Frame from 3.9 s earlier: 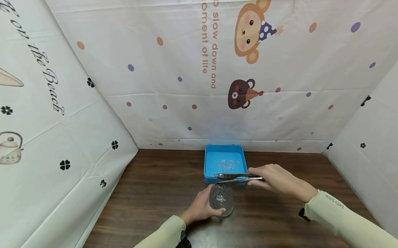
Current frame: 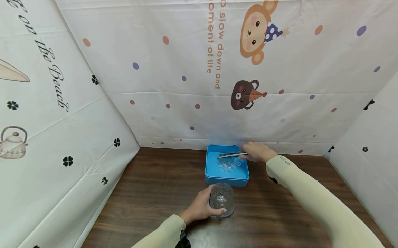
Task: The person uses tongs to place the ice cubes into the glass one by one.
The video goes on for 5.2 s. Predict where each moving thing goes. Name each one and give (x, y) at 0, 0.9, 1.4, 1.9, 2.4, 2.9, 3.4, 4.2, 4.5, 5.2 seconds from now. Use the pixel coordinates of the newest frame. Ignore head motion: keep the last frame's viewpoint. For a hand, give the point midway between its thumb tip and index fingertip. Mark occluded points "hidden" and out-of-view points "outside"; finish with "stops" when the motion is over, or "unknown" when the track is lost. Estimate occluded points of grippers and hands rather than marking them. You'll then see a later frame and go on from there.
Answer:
metal tongs: (233, 155) (233, 155) (236, 151) (239, 149) (242, 149) (244, 150) (244, 159) (240, 175) stops
right hand: (242, 157) (242, 157) (245, 155) (249, 151) (251, 152) (255, 156) (258, 167) (257, 181) (255, 183) (255, 184)

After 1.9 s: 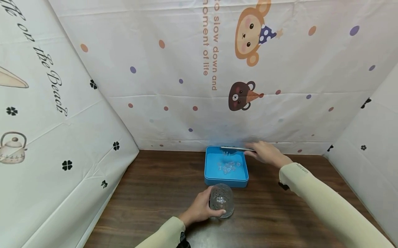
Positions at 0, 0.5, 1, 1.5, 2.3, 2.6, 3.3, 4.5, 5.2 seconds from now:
metal tongs: (238, 149) (240, 150) (242, 151) (242, 160) (238, 176) (238, 177) (238, 177) (239, 169) (234, 153)
right hand: (247, 152) (249, 153) (253, 157) (256, 167) (255, 182) (253, 183) (253, 184) (254, 177) (244, 156)

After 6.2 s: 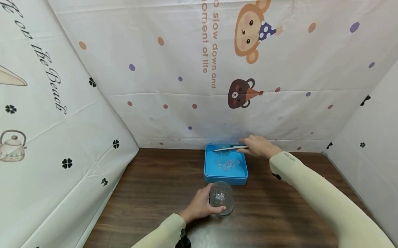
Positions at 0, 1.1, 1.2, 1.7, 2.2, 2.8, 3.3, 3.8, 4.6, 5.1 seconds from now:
metal tongs: (231, 147) (227, 152) (227, 153) (227, 153) (227, 153) (228, 153) (234, 148) (239, 146) (240, 152) (240, 166)
right hand: (240, 148) (235, 153) (235, 153) (234, 154) (234, 154) (237, 156) (241, 150) (249, 149) (255, 159) (255, 173)

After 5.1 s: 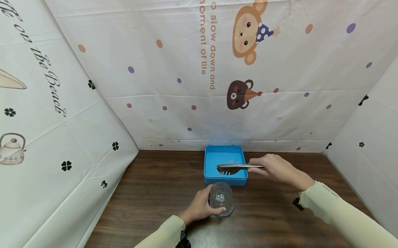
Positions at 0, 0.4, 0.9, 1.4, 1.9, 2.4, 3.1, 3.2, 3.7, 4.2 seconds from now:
metal tongs: (239, 167) (240, 175) (238, 176) (237, 177) (240, 173) (244, 161) (241, 154) stops
right hand: (254, 174) (255, 181) (252, 182) (248, 181) (250, 177) (253, 165) (247, 155) (247, 154) (247, 154) (247, 157)

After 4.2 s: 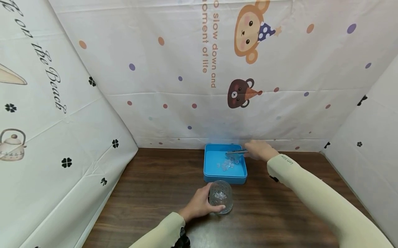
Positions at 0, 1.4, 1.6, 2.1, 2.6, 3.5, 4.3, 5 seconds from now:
metal tongs: (238, 152) (237, 153) (237, 153) (237, 150) (241, 147) (243, 147) (242, 153) (241, 171)
right hand: (247, 156) (246, 157) (246, 157) (245, 153) (249, 147) (253, 151) (254, 158) (254, 175)

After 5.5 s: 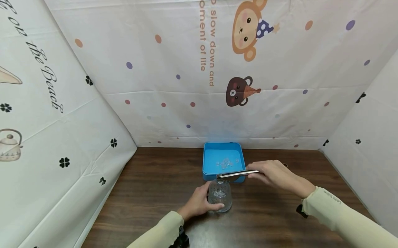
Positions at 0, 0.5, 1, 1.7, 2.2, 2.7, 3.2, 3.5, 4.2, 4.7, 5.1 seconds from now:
metal tongs: (239, 174) (238, 176) (238, 176) (236, 164) (233, 153) (233, 149) (233, 147) (232, 148) (227, 154) (227, 157) (227, 158)
right hand: (251, 178) (248, 177) (247, 179) (244, 166) (240, 155) (240, 150) (241, 149) (240, 150) (234, 156) (234, 159) (234, 159)

